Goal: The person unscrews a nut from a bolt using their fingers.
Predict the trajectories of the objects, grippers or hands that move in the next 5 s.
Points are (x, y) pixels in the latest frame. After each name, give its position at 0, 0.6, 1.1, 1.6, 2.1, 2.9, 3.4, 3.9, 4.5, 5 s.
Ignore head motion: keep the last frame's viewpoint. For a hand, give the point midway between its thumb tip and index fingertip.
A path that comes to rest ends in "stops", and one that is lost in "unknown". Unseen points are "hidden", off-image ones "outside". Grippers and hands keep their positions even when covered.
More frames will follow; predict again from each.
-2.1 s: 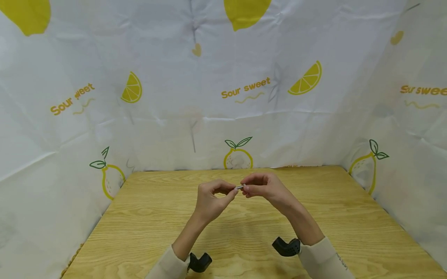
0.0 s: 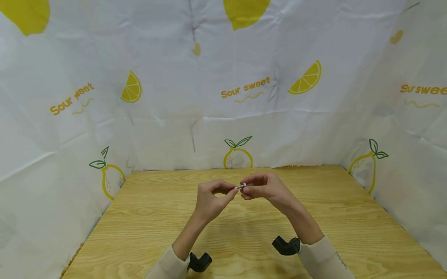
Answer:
small silver bolt: (239, 187) (238, 187) (239, 187) (239, 187) (239, 187) (236, 183) (226, 188) (218, 198) stops
left hand: (242, 191) (242, 191) (242, 191) (242, 191) (242, 191) (238, 188) (229, 190) (222, 199) stops
right hand: (248, 188) (248, 185) (249, 185) (248, 187) (249, 187) (251, 184) (252, 184) (253, 184) (254, 186) (253, 197)

